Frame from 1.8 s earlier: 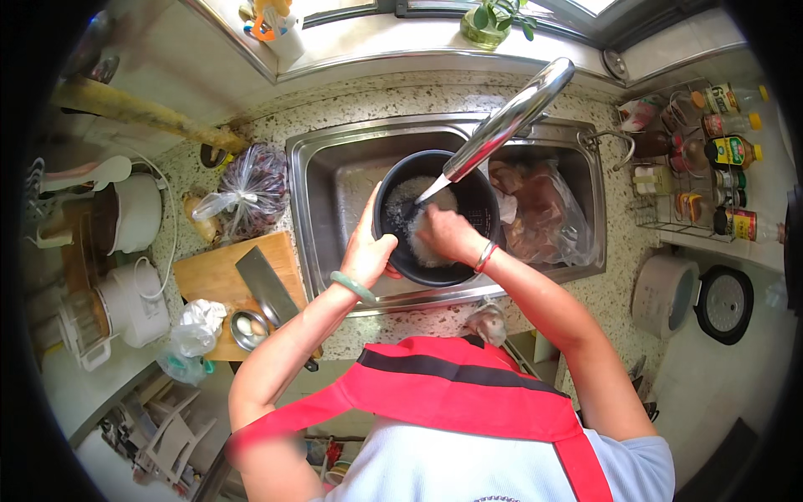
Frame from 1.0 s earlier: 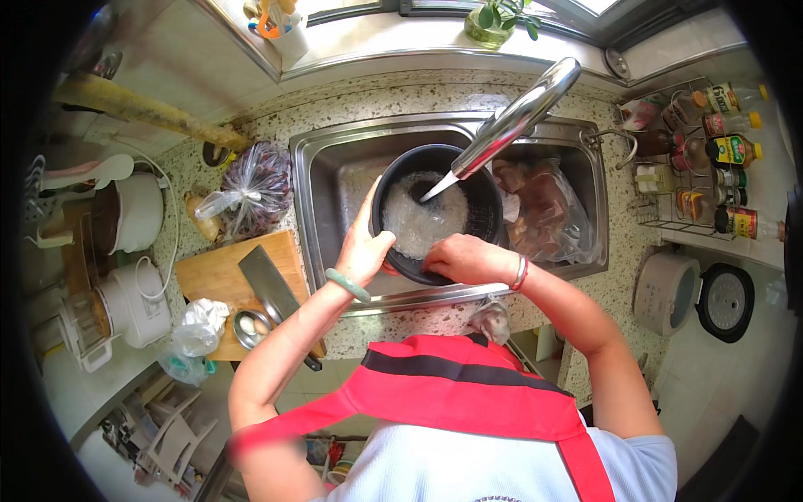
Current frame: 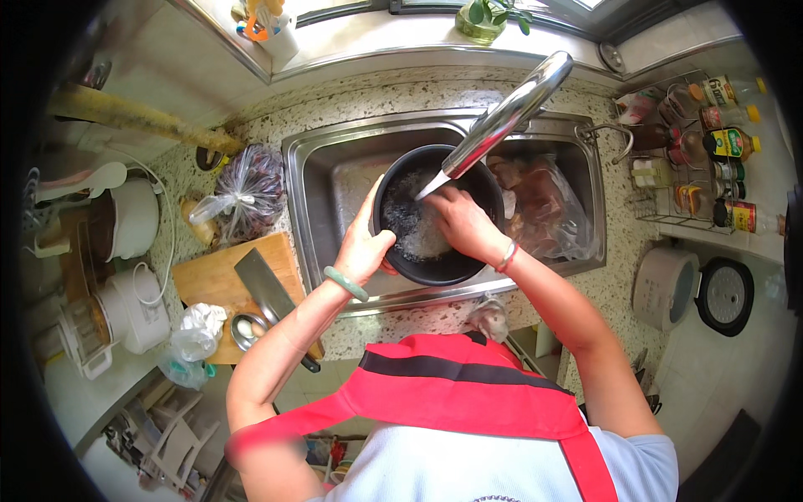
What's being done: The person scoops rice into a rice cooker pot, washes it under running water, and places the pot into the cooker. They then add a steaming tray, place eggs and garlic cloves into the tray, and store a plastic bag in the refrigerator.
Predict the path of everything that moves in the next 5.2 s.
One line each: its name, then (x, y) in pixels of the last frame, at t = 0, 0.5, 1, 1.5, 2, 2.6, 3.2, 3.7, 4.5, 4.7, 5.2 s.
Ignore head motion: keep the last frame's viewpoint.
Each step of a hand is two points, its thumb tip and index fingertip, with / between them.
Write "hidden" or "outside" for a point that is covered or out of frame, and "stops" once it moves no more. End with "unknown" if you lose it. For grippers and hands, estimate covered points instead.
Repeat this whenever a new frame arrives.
black rice cooker inner pot: (439, 215) (426, 209) (432, 205) (425, 220) (415, 216) (388, 226) (402, 224) (384, 242) (381, 245) (382, 243) (389, 239)
large chrome faucet's lever handle: (534, 115) (534, 115) (534, 115) (521, 133) (534, 113) stops
left hand: (390, 241)/(383, 183) (380, 238)/(369, 179) (384, 231)/(373, 176) (381, 248)/(371, 206) (367, 243)/(355, 196) (344, 258)/(330, 211) (353, 239)/(346, 193) (342, 245)/(340, 209) (344, 241)/(342, 211) (346, 238)/(343, 209) (355, 228)/(352, 207)
right hand: (438, 221)/(430, 213) (419, 194)/(416, 186) (534, 127)/(549, 117) (521, 138)/(518, 130) (494, 179)/(487, 187) (446, 216)/(447, 203) (456, 223)/(461, 204) (431, 239)/(430, 227) (425, 244)/(423, 236) (427, 243)/(424, 235) (431, 241)/(427, 234)

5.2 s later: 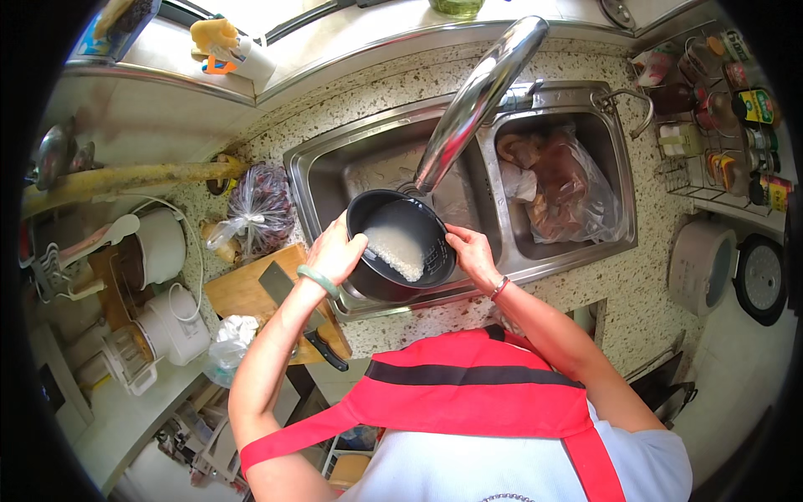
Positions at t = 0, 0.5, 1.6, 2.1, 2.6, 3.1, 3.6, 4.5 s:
black rice cooker inner pot: (401, 238) (399, 246) (395, 252) (392, 254) (389, 255) (387, 256) (404, 238) (531, 208)
right hand: (447, 234)/(444, 226) (445, 236)/(442, 230) (441, 242)/(435, 239) (438, 245)/(431, 241) (435, 246)/(427, 242) (433, 249)/(425, 246) (459, 219)/(458, 208) (589, 196)/(590, 183)

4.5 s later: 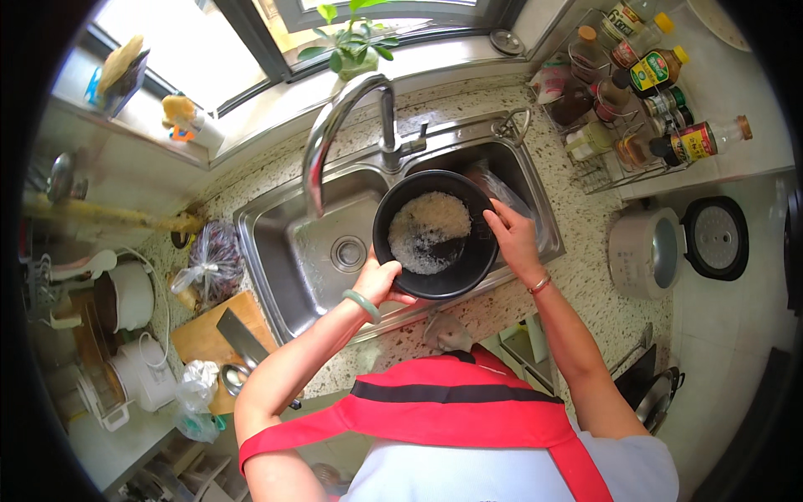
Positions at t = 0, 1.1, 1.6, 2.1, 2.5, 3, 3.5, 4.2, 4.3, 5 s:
black rice cooker inner pot: (437, 235) (482, 194) (480, 196) (479, 198) (484, 195) (485, 198) (484, 199) (495, 204) (491, 203) (485, 197)
left hand: (401, 267)/(396, 248) (451, 218)/(440, 197) (450, 218)/(438, 196) (449, 221)/(437, 198) (455, 217)/(442, 193) (455, 222)/(443, 197) (452, 221)/(435, 193) (461, 223)/(451, 193) (458, 221)/(446, 190) (453, 218)/(442, 188)
right hand: (488, 212)/(489, 201) (512, 147)/(515, 142) (518, 143)/(516, 138) (531, 167)/(522, 163) (497, 197)/(492, 184) (486, 199)/(478, 185) (487, 207)/(479, 198) (464, 209)/(459, 202) (465, 231)/(457, 226) (525, 164)/(517, 163)

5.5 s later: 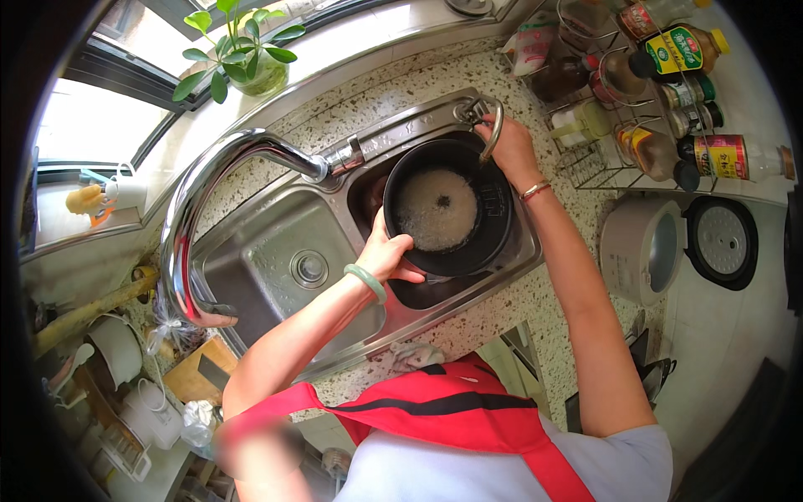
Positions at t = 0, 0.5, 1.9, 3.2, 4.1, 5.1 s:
black rice cooker inner pot: (448, 207) (450, 209) (436, 224) (456, 361) (682, 278) (677, 262)
left hand: (412, 241)/(398, 204) (412, 242)/(400, 203) (397, 264)/(385, 225) (400, 396)/(405, 355) (674, 264)/(680, 224) (667, 241)/(672, 212)
right hand: (481, 126)/(487, 119) (469, 120)/(489, 123) (496, 128)/(491, 142) (534, 343)/(535, 328) (697, 300)/(697, 292) (690, 291)/(692, 285)

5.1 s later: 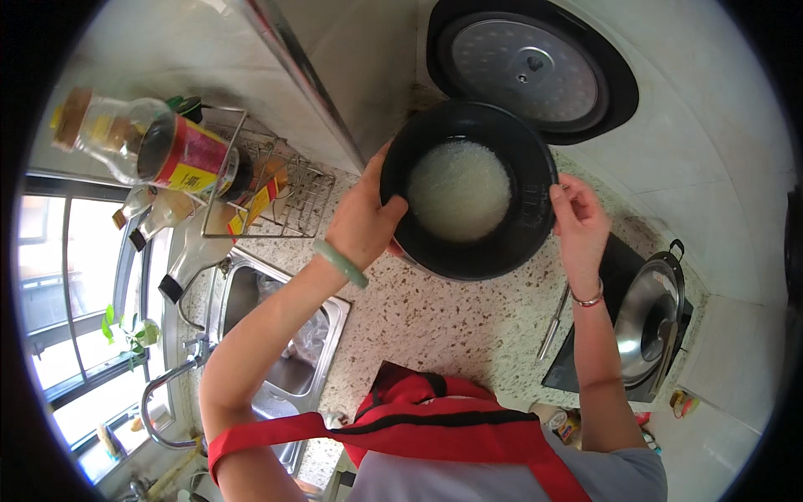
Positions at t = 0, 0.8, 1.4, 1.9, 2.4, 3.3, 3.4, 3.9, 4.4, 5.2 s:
black rice cooker inner pot: (468, 191) (293, 377) (249, 341) (238, 330) (240, 328) (240, 329) (241, 329) (249, 336) (272, 350) (407, 256)
small gooseneck tap's handle: (221, 269) (221, 269) (231, 273) (233, 258) (233, 254) (233, 256) (233, 256) (232, 266) (224, 265) (224, 265)
left hand: (399, 203)/(394, 152) (281, 409)/(255, 373) (247, 375)/(227, 351) (236, 360)/(219, 335) (237, 358)/(221, 333) (238, 359)/(222, 333) (237, 359)/(222, 333) (246, 367)/(230, 342) (264, 380)/(243, 341) (327, 284)/(324, 209)
right hand: (554, 189)/(556, 176) (328, 335)/(325, 324) (246, 272)/(248, 258) (247, 262)/(253, 251) (249, 256)/(249, 248) (246, 264)/(252, 250) (246, 263)/(253, 251) (241, 257)/(254, 254) (306, 307)/(313, 300) (522, 220)/(521, 203)

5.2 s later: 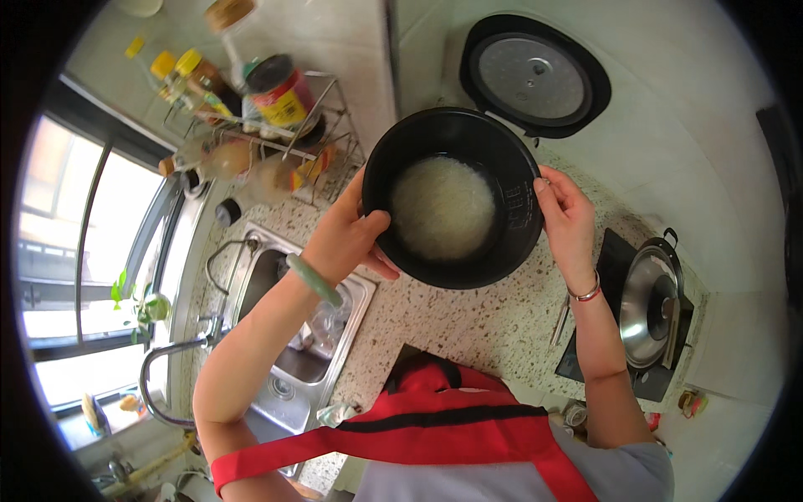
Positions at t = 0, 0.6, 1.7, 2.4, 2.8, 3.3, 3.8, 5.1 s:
black rice cooker inner pot: (453, 198) (487, 169) (480, 171) stops
left hand: (384, 219)/(384, 164) (434, 171)/(422, 130) (436, 172)/(412, 144) (401, 198)/(394, 165) (396, 218)/(390, 191) (402, 225)/(400, 206) (404, 194)/(408, 188) (156, 12)/(176, 1)
right hand: (537, 181)/(535, 172) (542, 171)/(543, 164) (486, 174)/(474, 170) (481, 170)/(484, 175) (483, 196)/(489, 203) (481, 170)/(474, 180) (477, 161)/(472, 164) unknown

